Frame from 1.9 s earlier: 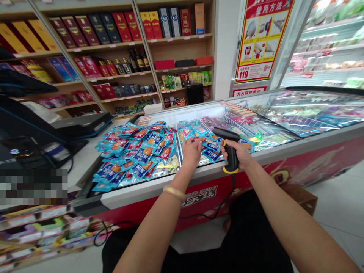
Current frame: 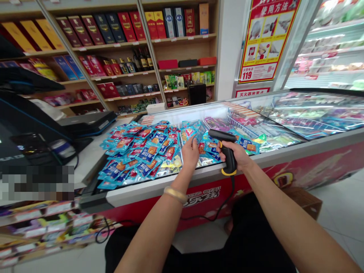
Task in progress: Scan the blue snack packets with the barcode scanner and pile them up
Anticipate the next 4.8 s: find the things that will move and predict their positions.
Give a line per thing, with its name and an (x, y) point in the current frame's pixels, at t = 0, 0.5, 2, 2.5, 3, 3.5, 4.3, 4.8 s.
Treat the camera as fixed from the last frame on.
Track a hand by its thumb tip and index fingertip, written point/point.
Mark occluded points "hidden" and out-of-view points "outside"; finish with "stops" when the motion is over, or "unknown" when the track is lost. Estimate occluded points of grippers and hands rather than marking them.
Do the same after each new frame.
black and yellow barcode scanner: (227, 149) (196, 157) (233, 147) (233, 148) (234, 147) (230, 150) (227, 153) (226, 153)
blue snack packet: (200, 135) (143, 157) hidden hidden hidden hidden hidden hidden
blue snack packet: hidden hidden (213, 150) (214, 150) (205, 143) (191, 140) (194, 140) (196, 140)
left hand: (194, 139)/(196, 134) (156, 157)/(150, 146) (213, 157)/(213, 147) (210, 155)/(213, 146) (203, 145)/(203, 146) (189, 139)/(188, 139) (195, 144)/(195, 141) (196, 144)/(195, 139)
right hand: (220, 143)/(219, 147) (188, 151)/(190, 155) (229, 140)/(226, 144) (229, 140)/(226, 143) (230, 140)/(227, 143) (224, 145)/(222, 148) (219, 149)/(218, 153) (219, 149)/(218, 152)

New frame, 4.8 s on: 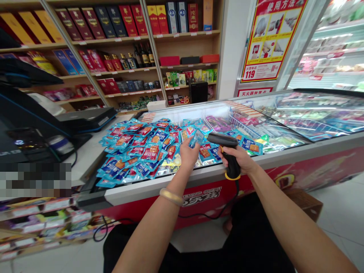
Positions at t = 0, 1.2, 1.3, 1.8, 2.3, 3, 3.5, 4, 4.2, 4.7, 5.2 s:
black and yellow barcode scanner: (229, 153) (230, 146) (234, 147) (232, 149) (232, 150) (230, 151) (228, 152) (227, 152) (219, 151) (204, 154) (240, 146)
blue snack packet: (206, 155) (206, 155) (206, 155) (203, 152) (191, 136) (198, 142) (196, 139) (189, 138) (173, 141) (144, 150) hidden
left hand: (198, 142)/(197, 138) (198, 153)/(193, 138) (206, 155)/(200, 140) (208, 155)/(201, 141) (195, 141)/(192, 143) (194, 145)/(192, 142) (196, 143)/(191, 142) (191, 143)/(191, 137) (172, 141)/(177, 133) (157, 150)/(154, 140) (201, 155)/(198, 140)
right hand: (222, 148)/(220, 152) (226, 139)/(223, 143) (230, 139)/(227, 142) (227, 141)/(224, 145) (226, 142)/(223, 146) (223, 144)/(221, 149) (221, 147)/(219, 151) (221, 147)/(219, 150) (213, 145)/(211, 148) (199, 148)/(197, 151) (234, 139)/(230, 142)

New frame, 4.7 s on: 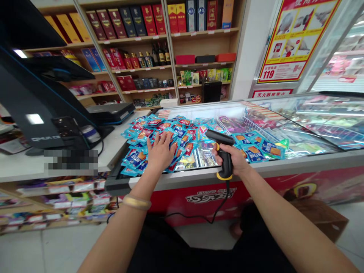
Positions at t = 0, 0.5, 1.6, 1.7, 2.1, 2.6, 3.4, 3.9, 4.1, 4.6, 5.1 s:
black and yellow barcode scanner: (224, 152) (261, 147) (259, 151) (258, 151) (257, 152) (254, 151) (223, 151) (286, 146) (291, 141) (261, 140) (250, 144)
blue snack packet: hidden (237, 154) (223, 137) (224, 137) (223, 137) (211, 133) (161, 133) hidden hidden hidden hidden
blue snack packet: hidden hidden hidden hidden hidden hidden (253, 152) (253, 152) (253, 151) (233, 152) (213, 140)
left hand: (174, 145)/(172, 135) (217, 153)/(215, 139) (218, 137)/(214, 146) (220, 138)/(215, 147) (220, 137)/(215, 147) (209, 137)/(211, 133) (173, 135)/(168, 123) (251, 158)/(246, 139) (267, 162)/(256, 142) (237, 158)/(237, 149) (213, 143)/(211, 139)
right hand: (218, 145)/(215, 149) (256, 139)/(249, 143) (251, 144)/(247, 147) (250, 145)/(247, 148) (249, 146)/(247, 150) (247, 144)/(244, 148) (218, 144)/(215, 148) (281, 137)/(275, 140) (286, 131)/(282, 134) (255, 131)/(254, 135) (245, 135)/(241, 139)

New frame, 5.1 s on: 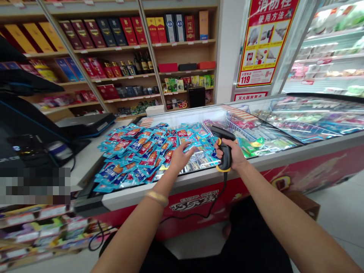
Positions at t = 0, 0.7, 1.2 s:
black and yellow barcode scanner: (225, 147) (215, 158) (215, 157)
blue snack packet: (192, 146) (183, 146) (183, 144)
left hand: (194, 149)/(192, 144) (183, 141)/(183, 146) (183, 141)/(185, 144)
right hand: (220, 139)/(218, 142) (205, 155)/(209, 157) (206, 153)/(208, 156)

